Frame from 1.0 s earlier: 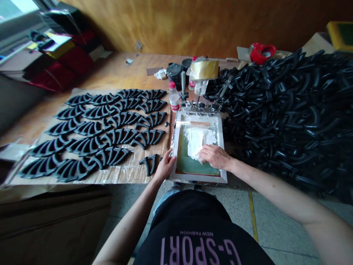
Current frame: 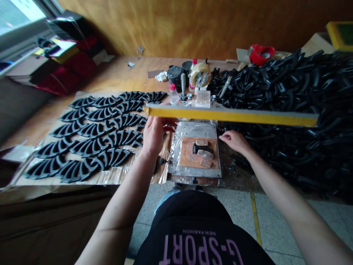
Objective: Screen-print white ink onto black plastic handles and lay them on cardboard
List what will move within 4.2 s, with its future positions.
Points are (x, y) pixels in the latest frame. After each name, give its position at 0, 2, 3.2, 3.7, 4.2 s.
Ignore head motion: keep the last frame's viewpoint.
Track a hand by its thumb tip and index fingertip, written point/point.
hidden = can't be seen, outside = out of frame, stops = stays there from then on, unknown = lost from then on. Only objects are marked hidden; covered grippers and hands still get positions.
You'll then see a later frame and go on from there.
aluminium screen-printing frame: (221, 115) (199, 148) (203, 147) (220, 101) (220, 101)
left hand: (157, 105)/(170, 108) (176, 157)/(172, 149) (164, 142)/(171, 142) (180, 136)/(187, 137) (196, 156)/(200, 158)
right hand: (221, 136)/(223, 138) (215, 128)/(216, 117) (219, 111)/(219, 102) (208, 148)/(209, 150) (200, 149)/(198, 148)

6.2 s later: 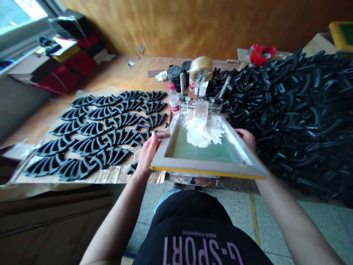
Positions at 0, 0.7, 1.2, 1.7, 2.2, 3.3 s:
aluminium screen-printing frame: (203, 144) (198, 148) (198, 149) (218, 116) (229, 103) (229, 103)
small wooden squeegee: (201, 110) (199, 152) (195, 135) (200, 98) hidden hidden
black plastic handle: hidden hidden hidden (201, 149) (182, 154) hidden
cardboard sheet with rows of handles: (103, 136) (103, 136) (103, 136) (103, 136) (103, 136) (88, 131)
left hand: (158, 134)/(171, 135) (174, 157)/(172, 150) (174, 156)/(171, 149) (150, 108)/(167, 109) (183, 159)/(189, 161) (131, 163)/(135, 172)
right hand: (231, 132)/(227, 129) (205, 153)/(203, 157) (197, 142)/(194, 136) (220, 133)/(221, 134) (188, 156)/(190, 157) (142, 169)/(147, 162)

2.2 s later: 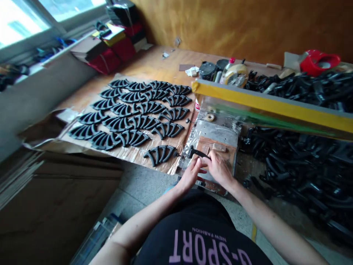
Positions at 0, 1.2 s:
cardboard sheet with rows of handles: (132, 119) (128, 113)
left hand: (201, 159)/(205, 162) (148, 149)/(149, 157)
right hand: (205, 157)/(207, 159) (158, 157)/(162, 152)

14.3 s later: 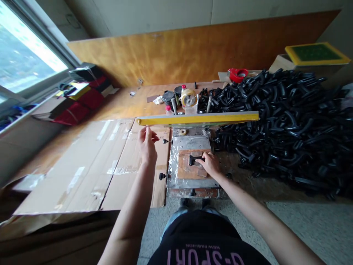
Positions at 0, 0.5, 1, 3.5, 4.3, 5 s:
aluminium screen-printing frame: (197, 120) (195, 161) (194, 160) (195, 159) (193, 160) (197, 129)
small wooden squeegee: hidden (191, 133) (194, 159) (191, 133) (192, 161) (188, 117)
black plastic handle: (196, 158) hidden hidden hidden (151, 173) hidden
left hand: (150, 129)/(153, 131) (168, 160)/(170, 156) (174, 167)/(172, 161) (165, 158)/(171, 157) (173, 167)/(170, 160) (150, 129)/(162, 129)
right hand: (197, 160)/(202, 160) (220, 143)/(219, 142) (197, 159)/(195, 162) (220, 150)/(215, 148) (198, 163)/(196, 165) (212, 137)/(215, 138)

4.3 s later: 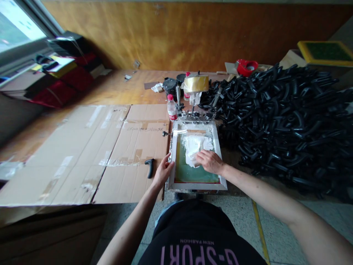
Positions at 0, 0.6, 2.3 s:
aluminium screen-printing frame: (196, 156) (213, 124) (201, 155)
small wooden squeegee: (197, 158) (199, 108) (199, 108)
left hand: (174, 162)/(171, 155) (154, 119)/(167, 121) (166, 149)/(172, 148)
right hand: (201, 159)/(199, 161) (218, 133)/(219, 134) (217, 149)/(214, 147)

